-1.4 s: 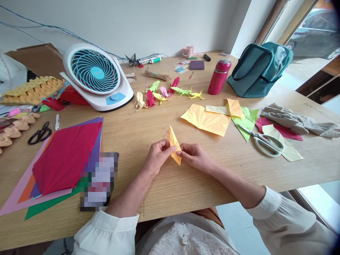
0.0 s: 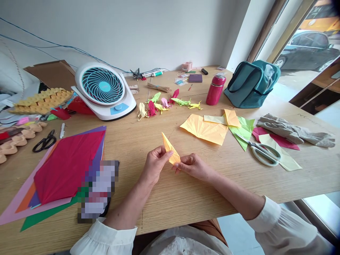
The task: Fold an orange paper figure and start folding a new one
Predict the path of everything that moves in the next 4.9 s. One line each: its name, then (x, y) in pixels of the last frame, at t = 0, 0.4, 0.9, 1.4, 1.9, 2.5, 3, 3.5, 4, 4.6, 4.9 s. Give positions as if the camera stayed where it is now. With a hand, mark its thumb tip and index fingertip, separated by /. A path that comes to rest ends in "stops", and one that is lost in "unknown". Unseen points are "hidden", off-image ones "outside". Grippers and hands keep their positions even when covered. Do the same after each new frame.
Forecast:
folded orange paper figure: (171, 150) (170, 150) (169, 150) (169, 150) (163, 147) (164, 148) (163, 147) (164, 148) (163, 148) (166, 149) (171, 154)
left hand: (175, 151)/(168, 158) (174, 151)/(167, 158) (172, 150)/(164, 157) (173, 150)/(164, 158) (165, 145)/(158, 152) (166, 146)/(160, 152) (165, 146)/(160, 151) (165, 145)/(161, 151) (166, 146)/(160, 151) (167, 147)/(162, 153) (173, 152)/(166, 159)
right hand: (173, 165)/(174, 173) (173, 166)/(176, 174) (173, 168)/(176, 174) (173, 169)/(177, 175) (174, 169)/(176, 174) (175, 168)/(178, 174) (175, 169)/(179, 174) (175, 169)/(178, 174) (174, 168)/(179, 173) (178, 163)/(182, 170) (189, 156)/(193, 167)

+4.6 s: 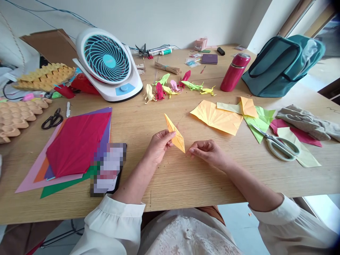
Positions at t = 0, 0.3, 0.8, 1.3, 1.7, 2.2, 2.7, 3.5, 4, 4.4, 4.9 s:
folded orange paper figure: (176, 135) (181, 140) (189, 150) (194, 163) (194, 160) (194, 163) (190, 161) (185, 169) (187, 165) (185, 163) (183, 164)
left hand: (178, 132)/(172, 138) (185, 138)/(175, 145) (194, 150)/(184, 153) (197, 161)/(184, 162) (198, 159)/(188, 161) (201, 161)/(191, 164) (198, 159)/(189, 162) (177, 168)/(178, 170) (181, 171)/(185, 170) (181, 171)/(182, 172) (177, 169)/(179, 172)
right hand: (188, 149)/(190, 157) (201, 144)/(203, 155) (200, 149)/(202, 158) (193, 158)/(196, 158) (207, 141)/(206, 150) (205, 160)/(200, 161) (198, 163)/(193, 161) (194, 172)/(190, 172) (196, 168)/(191, 169) (192, 170)/(188, 171) (188, 171)/(186, 174)

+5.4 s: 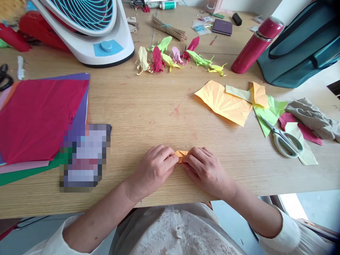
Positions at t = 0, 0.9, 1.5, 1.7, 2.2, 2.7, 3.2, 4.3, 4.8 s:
left hand: (175, 160)/(177, 164) (174, 160)/(175, 166) (175, 161)/(176, 165) (176, 160)/(176, 164) (175, 159)/(176, 163) (166, 159)/(169, 161) (170, 158)/(170, 161) (165, 160)/(168, 161) (167, 158)/(168, 163)

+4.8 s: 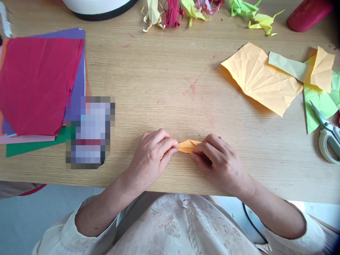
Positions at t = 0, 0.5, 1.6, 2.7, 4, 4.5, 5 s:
right hand: (196, 152)/(197, 156) (197, 149)/(196, 155) (200, 153)/(196, 156) (195, 148)/(197, 154) (199, 150)/(199, 152) (206, 149)/(192, 152) (207, 151)/(187, 151)

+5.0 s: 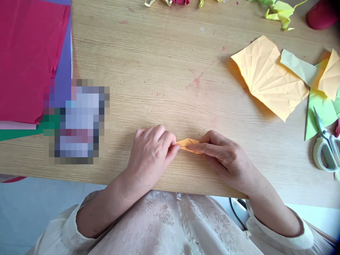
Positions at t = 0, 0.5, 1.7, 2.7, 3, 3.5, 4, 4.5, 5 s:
left hand: (176, 143)/(171, 148) (176, 143)/(171, 148) (169, 148)/(172, 150) (170, 143)/(172, 148) (163, 146)/(167, 148) (176, 144)/(169, 137) (166, 143)/(167, 139) (176, 145)/(169, 137) (180, 144)/(173, 132)
right hand: (206, 152)/(186, 151) (207, 157)/(188, 152) (204, 158)/(186, 150) stops

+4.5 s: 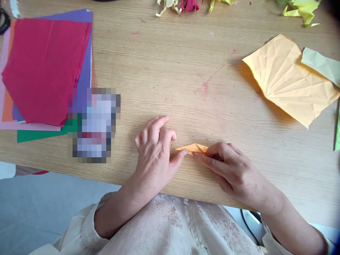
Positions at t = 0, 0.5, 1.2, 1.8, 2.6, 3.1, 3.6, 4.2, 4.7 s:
left hand: (182, 149)/(176, 142) (187, 148)/(180, 136) (189, 147)/(181, 136) (192, 149)/(186, 136) (191, 151)/(188, 136) (182, 148)/(183, 133) (172, 148)/(182, 134) (172, 148)/(183, 133) (177, 145)/(184, 129)
right hand: (211, 165)/(193, 157) (210, 166)/(191, 157) (217, 171)/(197, 163) (223, 171)/(203, 161) (219, 174)/(202, 163) stops

